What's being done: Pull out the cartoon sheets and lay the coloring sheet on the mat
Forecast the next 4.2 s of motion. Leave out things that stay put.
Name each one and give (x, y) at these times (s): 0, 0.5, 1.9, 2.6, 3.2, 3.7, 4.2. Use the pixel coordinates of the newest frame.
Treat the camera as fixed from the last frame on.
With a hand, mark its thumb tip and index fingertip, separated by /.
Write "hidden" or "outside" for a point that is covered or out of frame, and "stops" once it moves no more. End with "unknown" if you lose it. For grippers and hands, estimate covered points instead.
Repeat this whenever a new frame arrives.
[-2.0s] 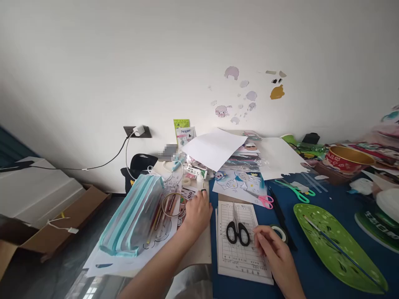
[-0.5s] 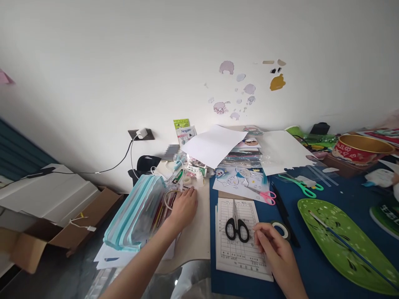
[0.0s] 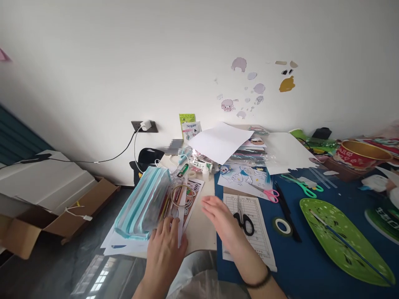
narrow cartoon sheet: (192, 198) (191, 199) (210, 223) (205, 240) (169, 222) (86, 227) (99, 224)
teal mesh pencil pouch: (145, 203) (145, 203) (145, 203) (145, 203) (145, 203) (144, 206) (153, 206)
stack of white drawing sheets: (138, 241) (123, 244) stops
left hand: (178, 232)/(179, 223) (169, 235)/(182, 232) (180, 209)/(205, 214) (192, 243)/(201, 218) (156, 239)/(168, 215) (75, 228)/(77, 223) (86, 214)/(92, 213)
right hand: (205, 202)/(204, 201) (206, 183)/(204, 183) (220, 231)/(212, 233) (231, 218)/(217, 218) (163, 231)/(161, 231) (164, 195)/(135, 190) (157, 192)/(152, 201)

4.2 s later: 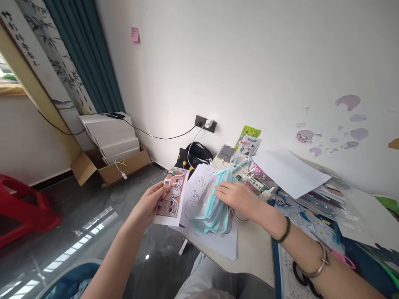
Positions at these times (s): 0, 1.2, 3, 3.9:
narrow cartoon sheet: (171, 196) (202, 197) hidden hidden
teal mesh pencil pouch: (215, 203) (339, 213) (203, 204) (200, 194)
left hand: (175, 185)/(174, 185) (204, 191)/(202, 192) (191, 202)/(193, 190) (198, 197)/(191, 183)
right hand: (227, 194)/(219, 200) (329, 189)/(333, 182) (211, 184)/(204, 189) (246, 239)/(240, 225)

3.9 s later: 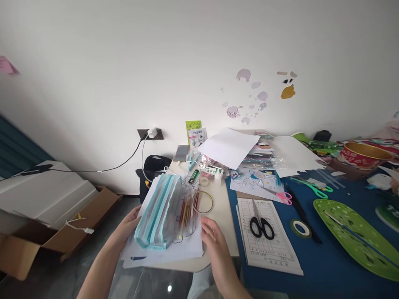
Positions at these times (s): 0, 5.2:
left hand: (152, 217)/(148, 204) (190, 167)/(186, 166)

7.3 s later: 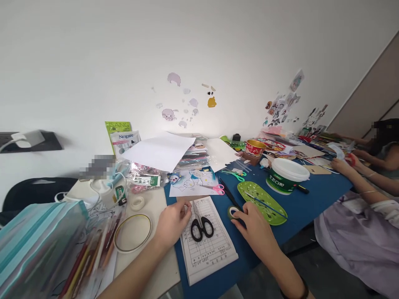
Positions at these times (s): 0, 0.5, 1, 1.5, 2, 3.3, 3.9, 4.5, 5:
green tape roll: (234, 213) (232, 194) (231, 181) stops
black scissors: (200, 224) (200, 224) (208, 232) (238, 230) stops
pink scissors: (216, 189) (216, 189) (216, 189) (217, 188) (236, 206) hidden hidden (242, 211) (242, 211)
blue cartoon coloring sheet: (193, 184) (193, 184) (193, 184) (193, 184) (193, 184) (194, 187) (196, 198) (193, 224) (195, 224)
left hand: (187, 208)/(189, 210) (188, 213)/(190, 215) (184, 209)/(185, 210) (183, 210)/(185, 210) (183, 209)/(184, 209) (161, 196)/(164, 197) (170, 200)/(167, 194) (167, 190)/(168, 194) (166, 190)/(170, 197)
right hand: (235, 219)/(235, 219) (210, 181)/(213, 183) (206, 219)/(211, 225) (217, 190)/(218, 189) (224, 197)/(230, 199) (220, 197)/(219, 200) (228, 207)/(224, 215) (230, 233)/(228, 241) (213, 187)/(213, 186)

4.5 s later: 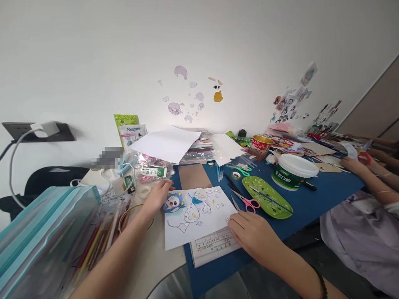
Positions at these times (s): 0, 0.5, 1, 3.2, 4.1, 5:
blue cartoon coloring sheet: (198, 214) (198, 215) (199, 214) hidden (202, 210) (208, 200)
right hand: (235, 223)/(232, 230) (219, 181)/(218, 180) (225, 166)/(226, 165) (163, 218)/(166, 219) (235, 195)/(233, 197) (230, 196)/(227, 195)

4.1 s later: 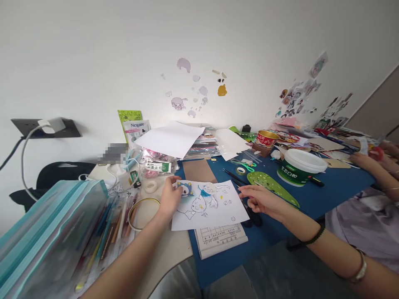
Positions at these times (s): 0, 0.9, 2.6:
blue cartoon coloring sheet: (207, 204) (213, 195) (255, 193)
white sheet with black cartoon outlines: (170, 140) (170, 140) (175, 111)
left hand: (180, 188)/(180, 179) (180, 175)/(178, 173) (153, 91)/(154, 95)
right hand: (240, 190)/(238, 191) (235, 191)/(232, 190) (277, 194)/(271, 190)

